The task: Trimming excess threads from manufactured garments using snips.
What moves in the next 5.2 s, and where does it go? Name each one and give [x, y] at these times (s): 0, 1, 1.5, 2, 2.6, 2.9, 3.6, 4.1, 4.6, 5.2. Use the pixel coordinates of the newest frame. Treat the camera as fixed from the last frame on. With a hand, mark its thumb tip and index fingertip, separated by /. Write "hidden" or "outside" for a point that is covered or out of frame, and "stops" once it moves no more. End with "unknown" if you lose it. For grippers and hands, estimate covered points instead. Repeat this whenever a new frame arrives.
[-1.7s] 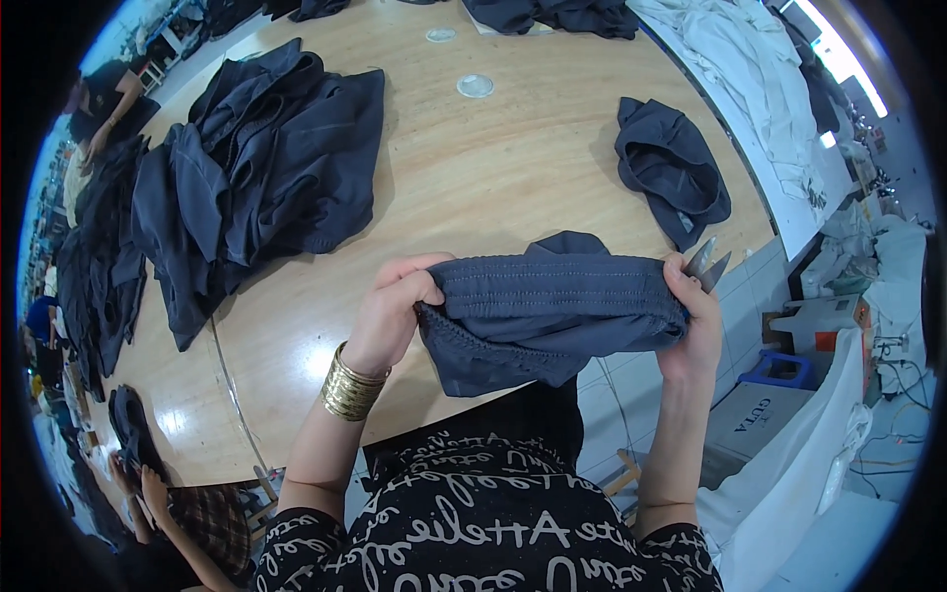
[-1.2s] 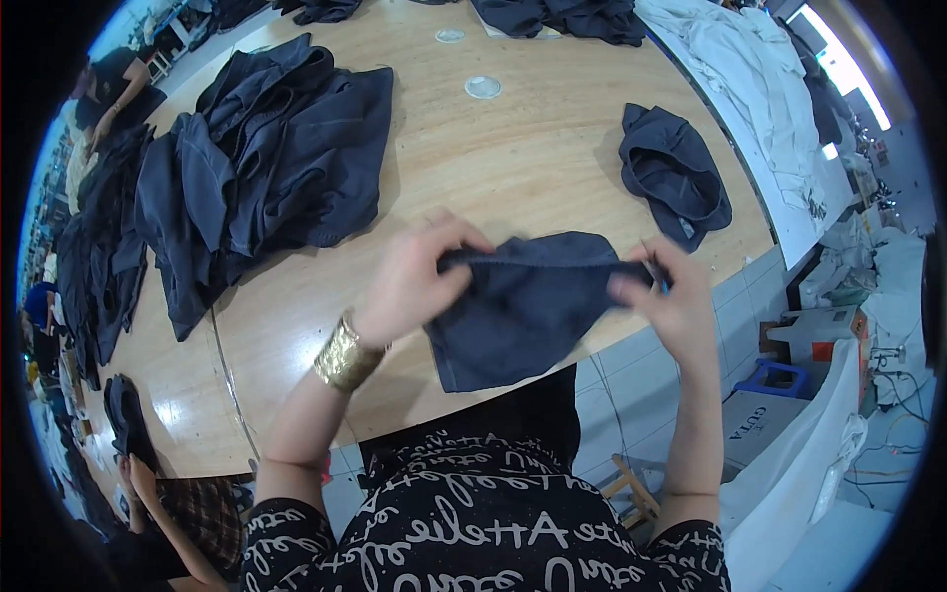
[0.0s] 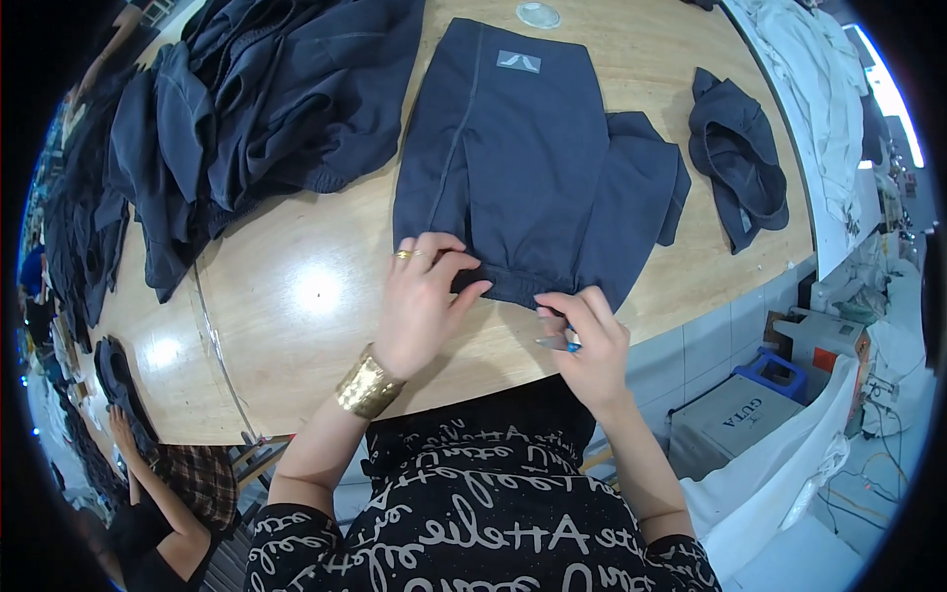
dark gray shorts: [525, 178] [521, 171] [520, 172] [520, 166] [529, 183] [531, 182] [544, 193] [563, 218] stops
blue-handled thread snips: [562, 343] [518, 279] [514, 274] [510, 273] [710, 326] [670, 349] [639, 345] [646, 340] [663, 341] [652, 402]
left hand: [470, 285]/[467, 267] [474, 268]/[472, 265] [477, 267]/[473, 265] [475, 266]/[471, 261] [400, 318]/[398, 318] [528, 320]/[538, 296] [559, 292]/[567, 274] [574, 320]/[575, 277] [571, 325]/[575, 280] [584, 315]/[572, 258]
right hand: [555, 322]/[549, 301] [512, 289]/[528, 278] [510, 284]/[527, 279] [509, 284]/[524, 278] [681, 308]/[689, 302] [647, 337]/[650, 332] [610, 331]/[628, 307] [627, 339]/[655, 317] [618, 349]/[646, 318] [609, 384]/[623, 383]

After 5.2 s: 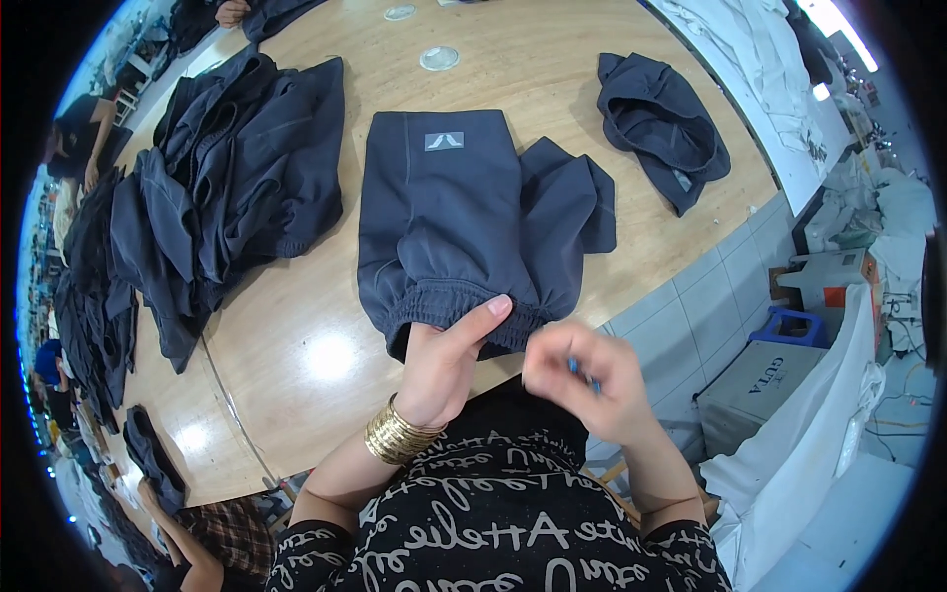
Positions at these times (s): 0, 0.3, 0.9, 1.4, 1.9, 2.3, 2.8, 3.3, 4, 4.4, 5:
dark gray shorts: [473, 234] [471, 234] [462, 245] [457, 247] [458, 236] [500, 295] [509, 301] [781, 9] [630, 114] stops
blue-handled thread snips: [580, 370] [584, 337] [559, 326] [553, 322] [611, 257] [678, 275] [700, 262] [693, 241] [687, 223] [707, 177] [634, 288]
dark gray shorts: hidden hidden hidden hidden hidden hidden hidden hidden [129, 205] [124, 151] [499, 224]
left hand: [499, 305]/[486, 260] [495, 310]/[487, 262] [504, 332]/[481, 274] [499, 331]/[478, 272] [487, 337]/[500, 257] [441, 219]/[445, 241] [421, 215]/[430, 240] [406, 294]/[421, 283] [104, 176]/[110, 158] unknown
right hand: [532, 360]/[543, 357] [549, 367]/[567, 322] [545, 343]/[566, 311] [546, 334]/[565, 314] [569, 268]/[573, 253] [625, 296]/[610, 269] [665, 287]/[629, 251] unknown

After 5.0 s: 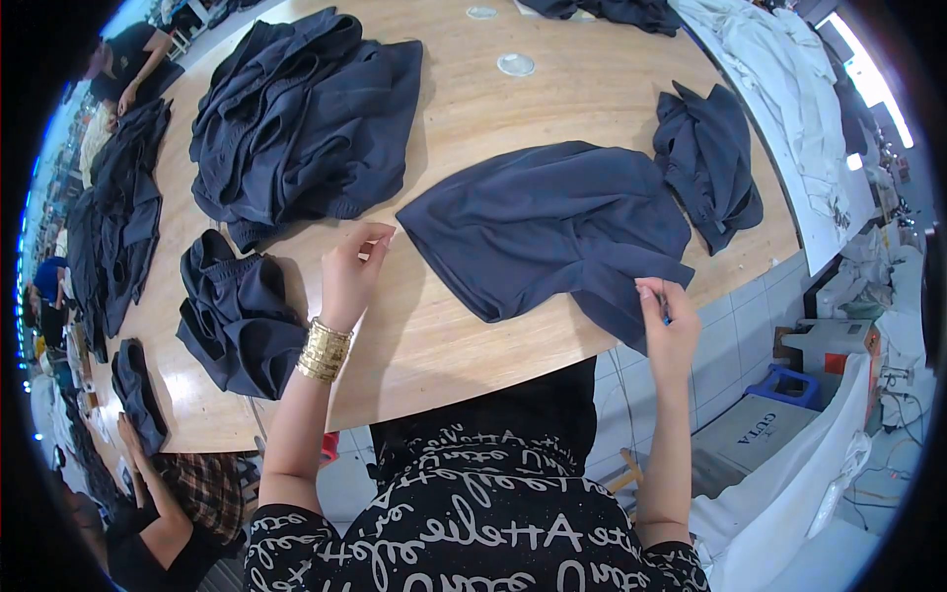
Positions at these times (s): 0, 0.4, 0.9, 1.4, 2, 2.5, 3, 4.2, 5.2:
blue-handled thread snips: [663, 311] [516, 317] [601, 317] [601, 322] [609, 316] [600, 309] [631, 303] [626, 329] [602, 344]
dark gray shorts: [550, 229] [560, 235] [547, 262] [546, 262] [539, 260] [538, 262] [557, 268] [564, 255] [577, 257]
left hand: [386, 241]/[391, 233] [443, 276]/[458, 249] [434, 231]/[446, 244] [425, 228]/[441, 241] [429, 246]/[436, 251] [416, 289]/[435, 293] [430, 265]/[483, 270] [542, 311]/[540, 328] [546, 305]/[553, 313]
right hand: [646, 291]/[644, 284] [501, 312]/[513, 303] [570, 323]/[558, 304] [568, 317]/[557, 311] [571, 310]/[567, 308] [557, 299]/[555, 296] [598, 286]/[596, 291] [580, 310]/[588, 306] [574, 350]/[596, 325]

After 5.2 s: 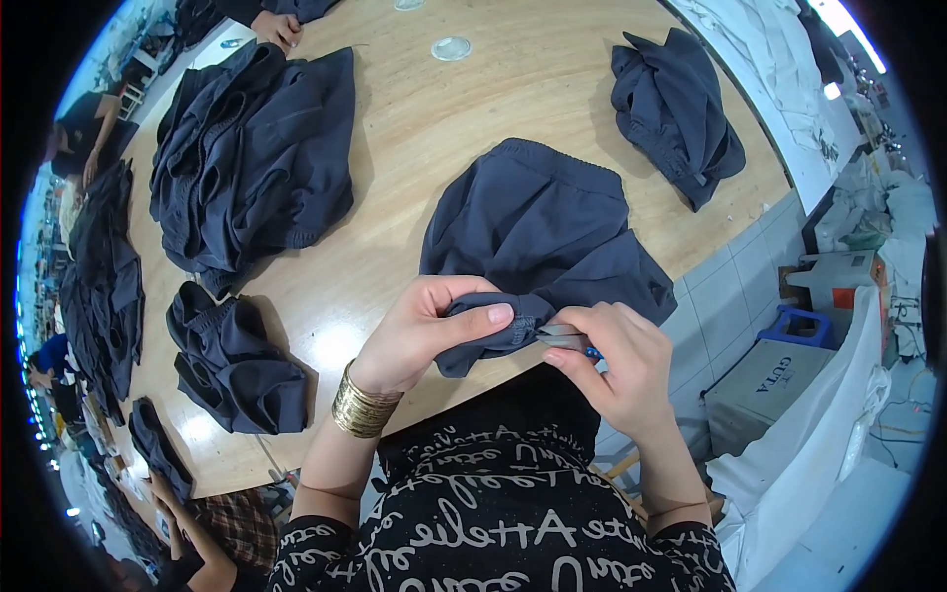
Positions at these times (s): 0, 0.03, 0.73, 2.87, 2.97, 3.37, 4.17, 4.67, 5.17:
blue-handled thread snips: [574, 342] [570, 340] [575, 328] [560, 344] [561, 344] [561, 346] [562, 351] [595, 348] [587, 347]
left hand: [503, 312]/[516, 315] [504, 311]/[516, 316] [505, 304]/[519, 316] [515, 315]/[508, 337] [520, 314]/[510, 339] [521, 320]/[509, 342] [518, 317]/[502, 344] [514, 309]/[499, 341] [519, 318]/[500, 345]
right hand: [545, 352]/[565, 322] [543, 352]/[563, 323] [549, 341]/[574, 318] [541, 352]/[567, 328] [541, 353]/[566, 330] [545, 356]/[568, 331] [542, 360]/[564, 338] [552, 358]/[570, 320] [537, 349]/[548, 337]

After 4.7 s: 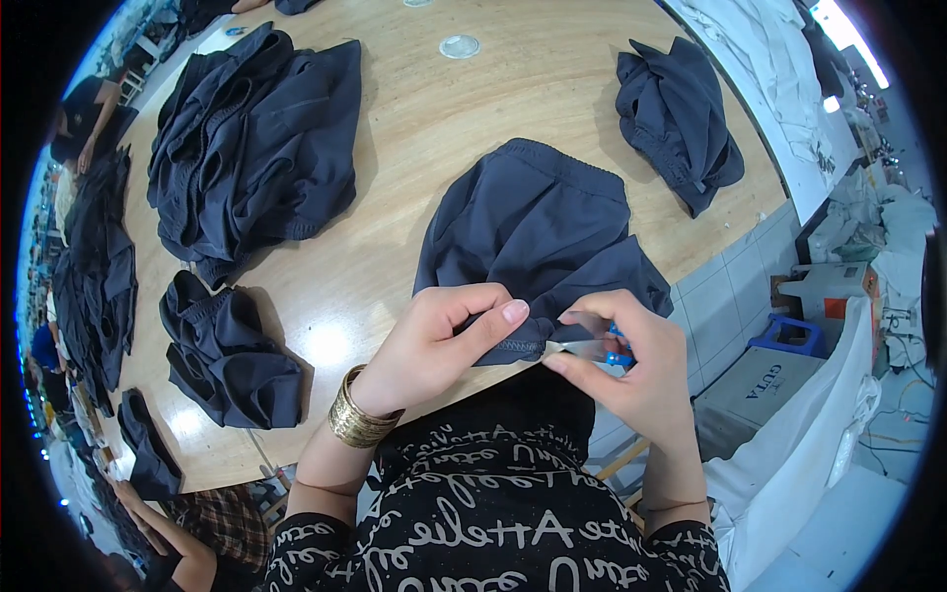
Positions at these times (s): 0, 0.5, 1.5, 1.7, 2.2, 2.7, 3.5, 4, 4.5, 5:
blue-handled thread snips: [599, 346] [592, 346] [624, 339] [584, 347] [568, 354] [561, 350] [558, 363] [583, 335] [615, 323] [614, 320]
left hand: [522, 306]/[504, 338] [526, 315]/[505, 342] [522, 314]/[500, 340] [521, 311]/[502, 340] [522, 311]/[505, 342] [519, 311]/[508, 339] [516, 309]/[502, 342] [508, 311]/[501, 336] [493, 302]/[489, 327] [516, 334]/[513, 343]
right hand: [557, 356]/[576, 319] [543, 346]/[554, 335] [569, 330]/[582, 307] [546, 369]/[570, 317] [540, 369]/[561, 345] [537, 361]/[561, 343] [531, 372]/[555, 349] [534, 359]/[527, 322] [568, 339]/[568, 334] [575, 324]/[569, 325]

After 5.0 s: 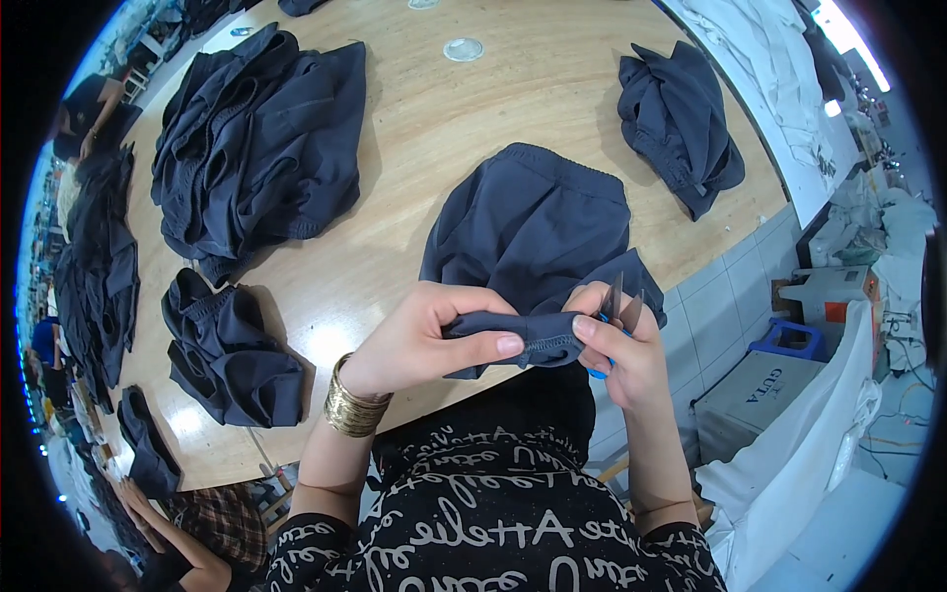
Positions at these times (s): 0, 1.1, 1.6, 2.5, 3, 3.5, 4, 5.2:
blue-handled thread snips: [614, 320] [570, 348] [573, 347] [569, 342] [596, 337] [660, 281] [593, 289] [620, 326]
dark gray shorts: [533, 252] [531, 253] [532, 251] [534, 251] [534, 251] [529, 253] [534, 255] [489, 262]
left hand: [518, 333]/[514, 342] [523, 308]/[524, 328] [521, 307]/[522, 322] [521, 301]/[527, 321] [525, 306]/[529, 321] [435, 276]/[433, 259] [492, 306]/[482, 260] [347, 282]/[340, 255]
right hand: [576, 323]/[570, 325] [547, 360]/[579, 333] [553, 360]/[583, 330] [545, 349]/[572, 329] [554, 348]/[583, 318] [613, 268]/[615, 266] [569, 272]/[582, 262] [599, 321]/[604, 295]

